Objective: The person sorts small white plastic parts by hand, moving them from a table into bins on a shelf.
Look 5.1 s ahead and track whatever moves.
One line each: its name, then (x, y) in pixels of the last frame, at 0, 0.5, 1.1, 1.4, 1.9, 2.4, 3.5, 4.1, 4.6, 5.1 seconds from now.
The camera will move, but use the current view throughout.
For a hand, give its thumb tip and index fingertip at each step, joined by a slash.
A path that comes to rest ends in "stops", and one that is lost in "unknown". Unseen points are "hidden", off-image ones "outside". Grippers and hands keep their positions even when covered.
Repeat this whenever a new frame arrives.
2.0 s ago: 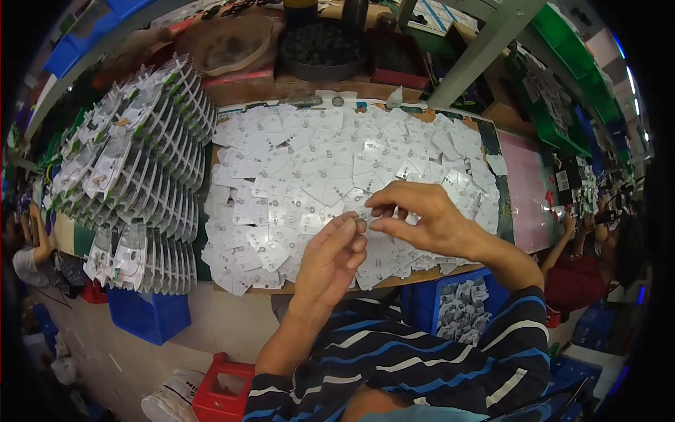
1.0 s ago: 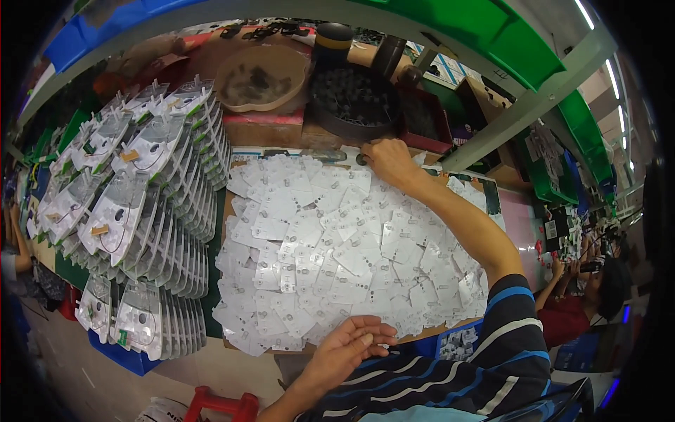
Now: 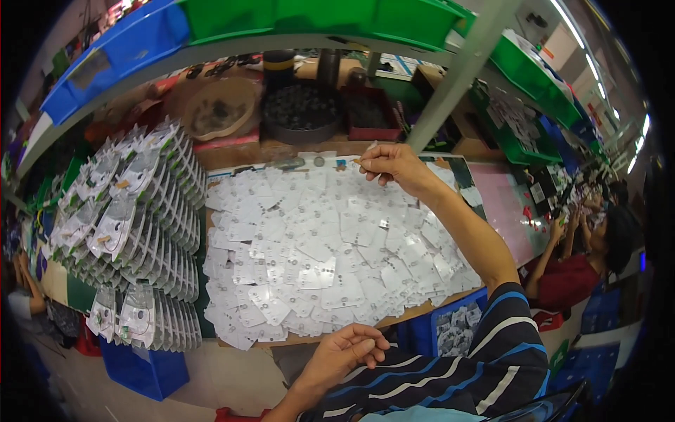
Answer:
small metal spring: (391, 345) (388, 299) (399, 248) (394, 248) (389, 247) (386, 250) (385, 254) (382, 255) (376, 258) (372, 259)
thin metal pick: (368, 151) (397, 205) (404, 241) (400, 246) (396, 246) (391, 249) hidden hidden hidden hidden
left hand: (371, 345)/(380, 336) (383, 301)/(393, 294) (395, 254)/(403, 251) (392, 249)/(398, 255) (383, 250)/(390, 252) (379, 252)/(386, 255) (379, 256)/(383, 261) (380, 260)/(386, 259) (373, 261)/(379, 262) (366, 259)/(372, 267)
right hand: (366, 161)/(364, 163) (406, 210)/(401, 202) (411, 247)/(409, 238) (408, 254)/(408, 246) (404, 254)/(402, 245) (399, 253)/(400, 249) (394, 248)/(393, 250) (387, 252)/(390, 265) (384, 255)/(385, 254) (378, 261)/(379, 254)

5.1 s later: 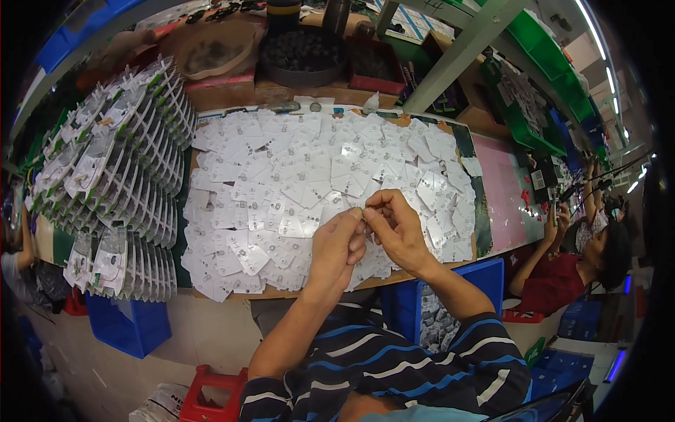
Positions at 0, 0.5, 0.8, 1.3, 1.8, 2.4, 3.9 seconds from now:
left hand: (356, 210)/(360, 221) (357, 211)/(365, 215) (357, 210)/(364, 212) (356, 208)/(361, 208) (354, 207)/(360, 207) (354, 205)/(359, 213) (351, 202)/(361, 198)

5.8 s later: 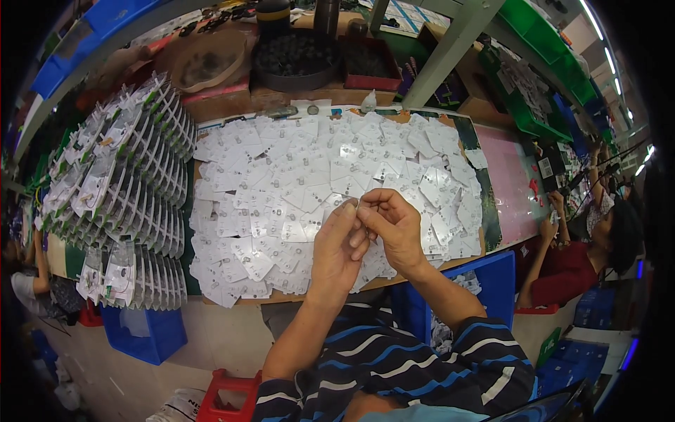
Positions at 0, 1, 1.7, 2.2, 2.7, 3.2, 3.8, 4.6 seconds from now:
left hand: (346, 205)/(359, 205) (338, 202)/(357, 206) (344, 205)/(353, 210) (345, 206)/(355, 206) (344, 205)/(356, 198) (337, 201)/(352, 212) (342, 207)/(355, 198) (340, 216)/(336, 198)

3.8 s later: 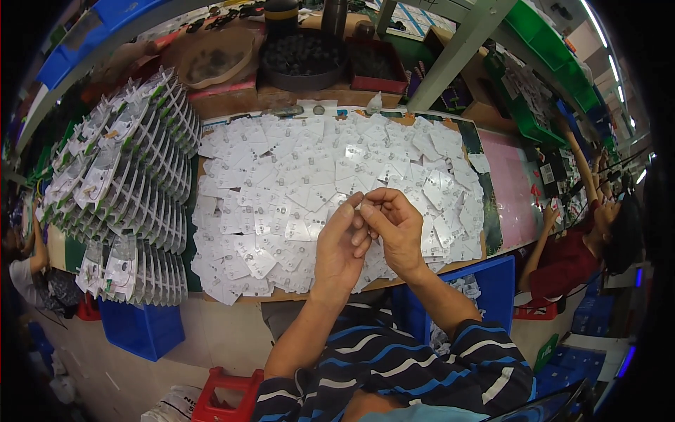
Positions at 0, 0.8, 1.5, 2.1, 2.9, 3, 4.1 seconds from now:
small metal spring: (355, 207) (351, 197) (359, 210) (354, 218) (283, 237) (279, 236) (266, 251)
thin metal pick: (361, 203) (364, 198) (364, 206) (375, 200) (323, 100) (324, 101) hidden
left hand: (347, 206)/(359, 198) (345, 215)/(341, 198) (359, 217)/(357, 213) (344, 219)/(355, 223) (284, 248)/(283, 238) (279, 248)/(277, 238) (265, 258)/(261, 247)
right hand: (369, 208)/(368, 195) (377, 207)/(373, 196) (372, 215)/(366, 203) (382, 204)/(383, 192) (330, 105)/(333, 101) (330, 105)/(332, 102) (384, 104)/(385, 101)

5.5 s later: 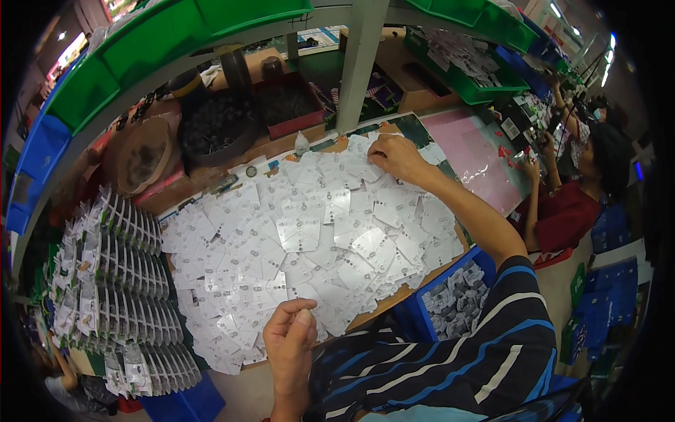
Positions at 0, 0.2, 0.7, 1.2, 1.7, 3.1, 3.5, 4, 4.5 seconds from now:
small metal spring: (311, 308) (312, 304) (309, 274) (298, 281) (284, 277) (334, 339) (368, 341) (370, 335) hidden
flat white plastic piece: hidden hidden hidden hidden hidden hidden (383, 144) (381, 148) (379, 247)
left hand: (304, 313)/(311, 303) (303, 308)/(312, 298) (299, 281)/(315, 275) (293, 283)/(305, 283) (281, 287)/(298, 281) (330, 343)/(342, 336) (361, 346)/(373, 334) (365, 339)/(376, 326) (353, 323)/(350, 303)
right hand: (374, 158)/(375, 156) (372, 155)/(373, 151) (316, 265)/(306, 256) (308, 283)/(295, 276) (300, 265)/(298, 257) (282, 151)/(285, 147) (393, 140)/(392, 135) (388, 148)/(386, 145) (377, 228)/(372, 222)

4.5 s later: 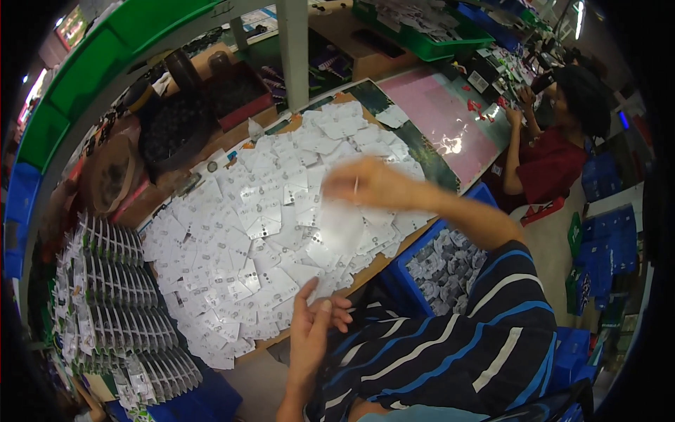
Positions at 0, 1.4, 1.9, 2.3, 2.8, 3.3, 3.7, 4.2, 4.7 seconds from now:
small metal spring: hidden (323, 306) (316, 317) (310, 320) hidden hidden hidden hidden hidden
handful of white plastic parts: hidden hidden hidden hidden hidden hidden outside (124, 31) (149, 11)
left hand: (329, 304)/(324, 282) (314, 311)/(318, 300) (313, 320)/(323, 312) (307, 321)/(315, 317) (135, 205)/(134, 206) (136, 170)/(135, 169) (132, 129)/(111, 101) (93, 98)/(54, 93) (91, 99)/(52, 95)
right hand: (333, 202)/(329, 196) (336, 307)/(331, 305) (333, 314)/(325, 314) (327, 316)/(320, 313) (318, 325)/(313, 321) (326, 305)/(323, 301) (230, 187)/(238, 178) (99, 57)/(138, 10) (149, 11)/outside

